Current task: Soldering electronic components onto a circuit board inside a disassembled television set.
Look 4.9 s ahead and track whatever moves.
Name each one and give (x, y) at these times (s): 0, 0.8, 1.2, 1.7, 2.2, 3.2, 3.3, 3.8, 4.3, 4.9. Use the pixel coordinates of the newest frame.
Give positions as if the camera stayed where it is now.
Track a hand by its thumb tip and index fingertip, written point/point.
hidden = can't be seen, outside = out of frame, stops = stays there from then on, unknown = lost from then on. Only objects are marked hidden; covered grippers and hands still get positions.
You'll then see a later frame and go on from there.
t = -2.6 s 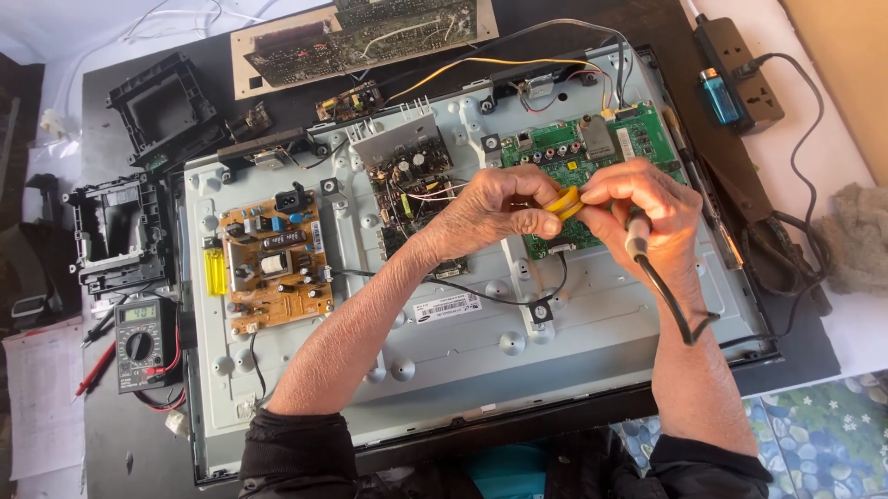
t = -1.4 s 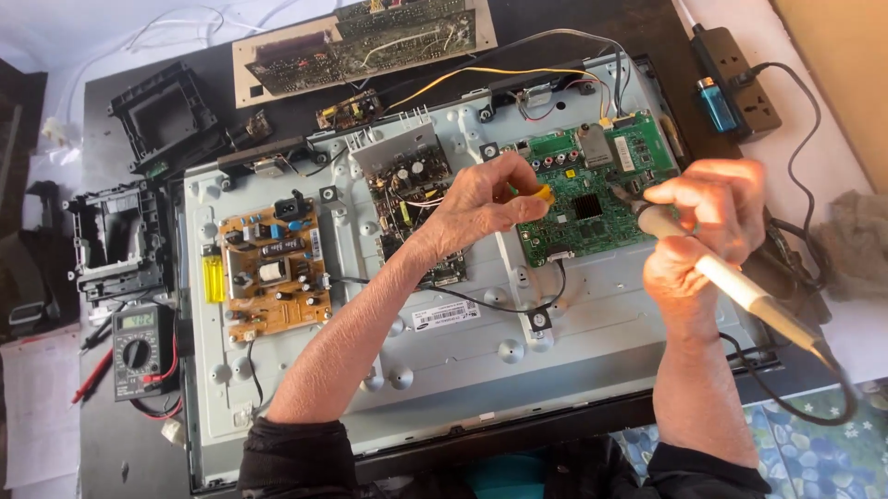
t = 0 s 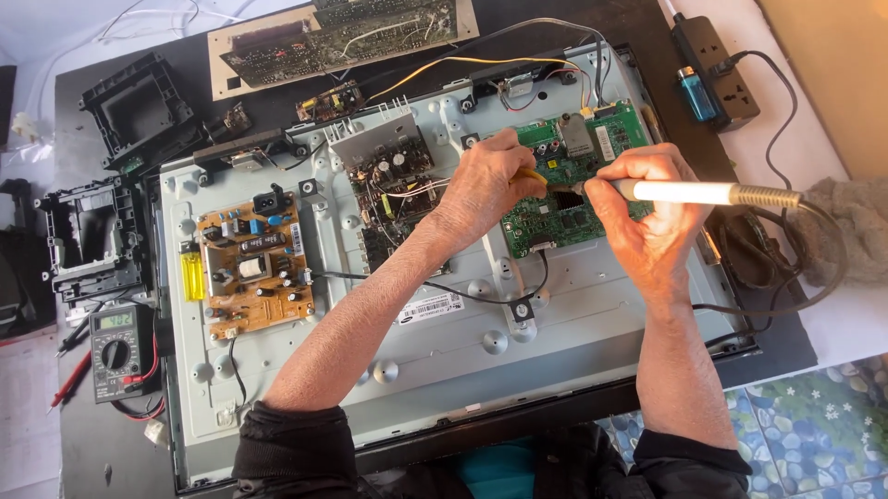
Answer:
yellow solder wire spool: (533, 177) (532, 181) (529, 180) (525, 181) (536, 171) (559, 185) (556, 182) (551, 200) (544, 182) (566, 170)
white-handled soldering iron: (663, 191) (625, 192) (621, 187) (637, 184) (668, 215) (630, 190) (628, 188) (639, 191) (626, 184) (645, 181)
left hand: (547, 190)/(532, 171) (524, 185)/(528, 169) (525, 183)/(532, 172) (522, 179)/(531, 169) (530, 154)/(559, 139) (549, 183)/(566, 155) (543, 184)/(558, 157) (548, 195)/(567, 171) (530, 182)/(544, 156) (543, 170)/(556, 149)
right hand: (593, 171)/(609, 177) (568, 174)/(584, 174) (568, 170)/(583, 171) (584, 163)/(597, 168) (627, 171)/(615, 168) (599, 172)/(601, 179) (597, 173)/(599, 181) (602, 175)/(602, 185) (595, 168)/(598, 186) (598, 179)/(592, 188)

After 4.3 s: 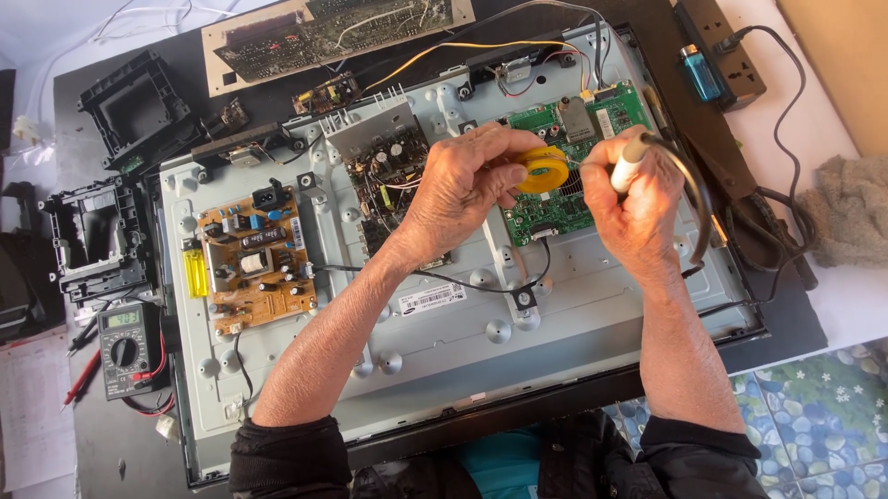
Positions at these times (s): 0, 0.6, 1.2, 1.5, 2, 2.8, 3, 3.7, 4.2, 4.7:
yellow solder wire spool: (541, 169) (564, 156) (566, 152) (565, 164) (562, 181) (534, 195) (526, 199) (493, 204) (499, 186) (514, 171)
white-handled soldering iron: (626, 169) (645, 165) (647, 148) (639, 154) (641, 183) (601, 186) (595, 190) (608, 184) (595, 186) (599, 192)
left hand: (527, 169)/(541, 142) (540, 157)/(552, 135) (527, 168)/(543, 145) (527, 179)/(540, 150) (537, 192)/(545, 151) (496, 173)/(521, 180) (504, 181)/(509, 162) (487, 194)/(490, 178) (481, 182)/(469, 159) (491, 162)/(499, 139)
right hand: (594, 154)/(597, 172) (597, 164)/(591, 174) (590, 169)/(597, 157) (587, 183)/(578, 155) (581, 205)/(575, 176) (554, 223)/(545, 212) (542, 224)/(530, 197) (552, 213)/(543, 192) (531, 202)/(535, 197) (532, 199)/(540, 198)

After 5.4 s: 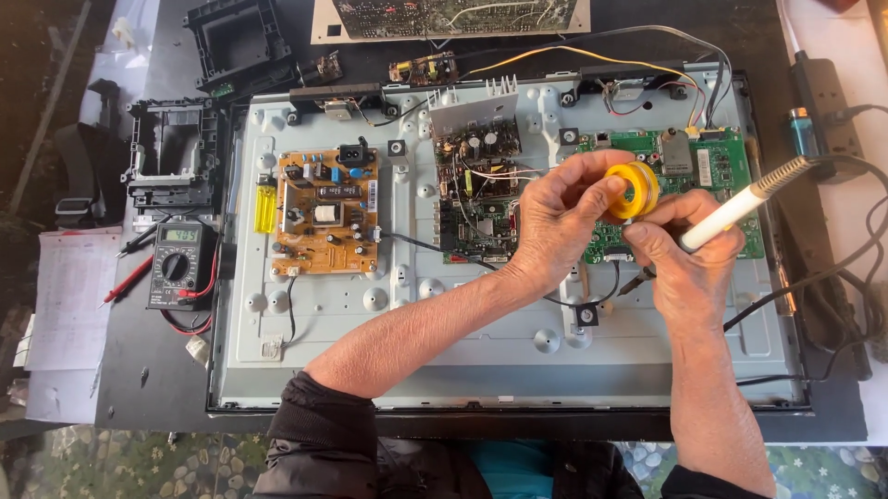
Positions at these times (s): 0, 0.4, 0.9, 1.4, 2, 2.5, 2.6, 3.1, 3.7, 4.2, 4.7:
yellow solder wire spool: (630, 190) (633, 200) (626, 228) (602, 218) (595, 234) (591, 222) (591, 219) (601, 211) (613, 220) (621, 205) (621, 201)
white-handled soldering iron: (715, 223) (704, 220) (705, 222) (676, 218) (676, 215) (694, 222) (689, 227) (677, 225) (718, 219) (714, 228) (699, 236)
left hand: (619, 180)/(631, 163) (619, 193)/(635, 185) (610, 202)/(633, 196) (591, 211)/(604, 194) (596, 219)/(611, 203) (594, 205)/(615, 192) (594, 202)/(614, 188) (602, 204)/(613, 178) (610, 218)/(621, 191) (613, 213)/(619, 178) (603, 198)/(614, 180)
right hand: (627, 223)/(648, 228) (621, 229)/(635, 215) (633, 244)/(634, 234) (601, 239)/(611, 228) (604, 241)/(614, 228) (608, 229)/(622, 214) (606, 230)/(620, 213) (604, 208)/(615, 196) (639, 216)/(639, 212) (653, 214)/(646, 212) (653, 210)/(642, 196)

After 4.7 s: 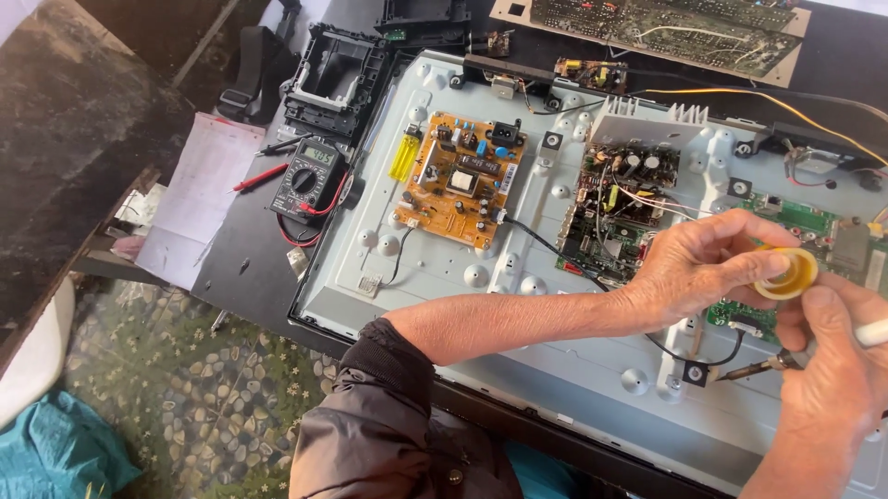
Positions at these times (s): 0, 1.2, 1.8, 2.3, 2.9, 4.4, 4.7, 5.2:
yellow solder wire spool: (785, 272) (801, 254) (778, 254) (806, 274) (790, 262) (792, 258) (781, 260) (775, 260)
white-handled soldering iron: (860, 338) outside outside outside outside outside outside outside
left hand: (780, 262)/(796, 248) (800, 250)/(817, 227) (790, 244)/(807, 240) (811, 244)/(827, 265) (781, 236)/(807, 260) (785, 247)/(802, 259) (783, 240)/(805, 253) (785, 247)/(810, 255)
right hand: (814, 293)/(802, 274) (850, 298)/(822, 312) outside/(885, 337) outside outside (881, 300)/outside outside (878, 291)/outside

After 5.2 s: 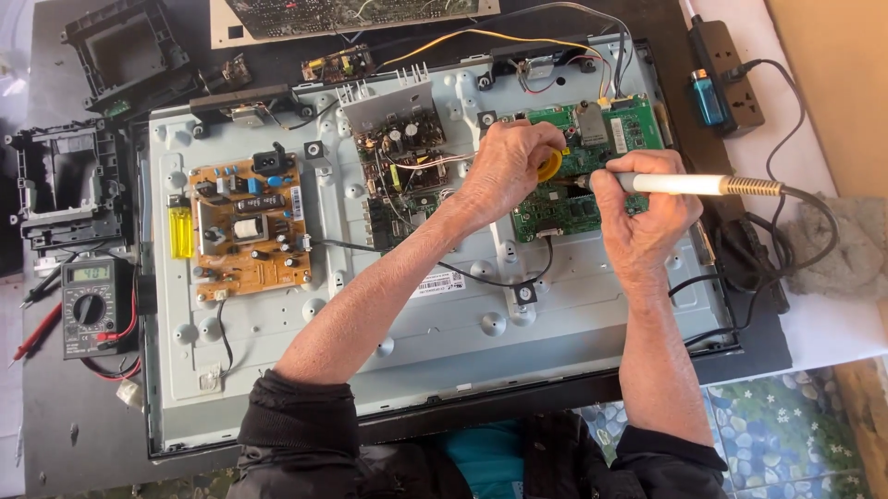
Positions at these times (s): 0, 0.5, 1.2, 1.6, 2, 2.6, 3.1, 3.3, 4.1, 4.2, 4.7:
yellow solder wire spool: (547, 164) (546, 163) (548, 169) (549, 170) (548, 172) (533, 187) (525, 191) (527, 189) (533, 191) stops
white-handled soldering iron: (663, 183) (671, 177) (665, 181) (665, 183) (683, 182) (679, 194) (651, 199) (648, 213) (619, 296) (616, 294) (598, 290)
left hand: (547, 149)/(566, 148) (548, 147)/(565, 148) (548, 153)/(566, 157) (549, 162)/(567, 167) (548, 160)/(568, 169) (551, 174)/(565, 182) (545, 181)/(558, 190) (543, 178)/(555, 187) stops
right hand: (602, 159)/(614, 165) (606, 156)/(619, 165) (604, 158)/(618, 164) (606, 158)/(618, 165) (620, 157)/(629, 164) (615, 173)/(622, 182) (587, 181)/(600, 190) (580, 190)/(593, 197) (560, 260)/(574, 248) (558, 259)/(575, 247) (546, 252)/(558, 244)

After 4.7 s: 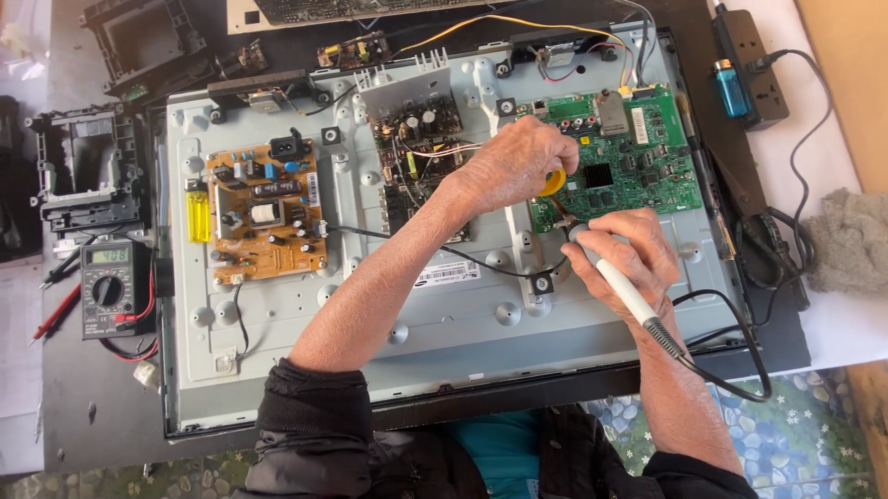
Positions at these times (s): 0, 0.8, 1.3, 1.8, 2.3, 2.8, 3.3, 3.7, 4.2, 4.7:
white-handled soldering iron: (617, 280) (610, 298) (609, 299) (609, 301) (614, 302) (616, 301) (619, 300) stops
right hand: (565, 241)/(578, 233) (570, 254)/(588, 251) (571, 254)/(586, 252) (571, 257)/(586, 256) (575, 255)/(584, 256) (577, 252)/(588, 254) (580, 251)/(590, 254) stops

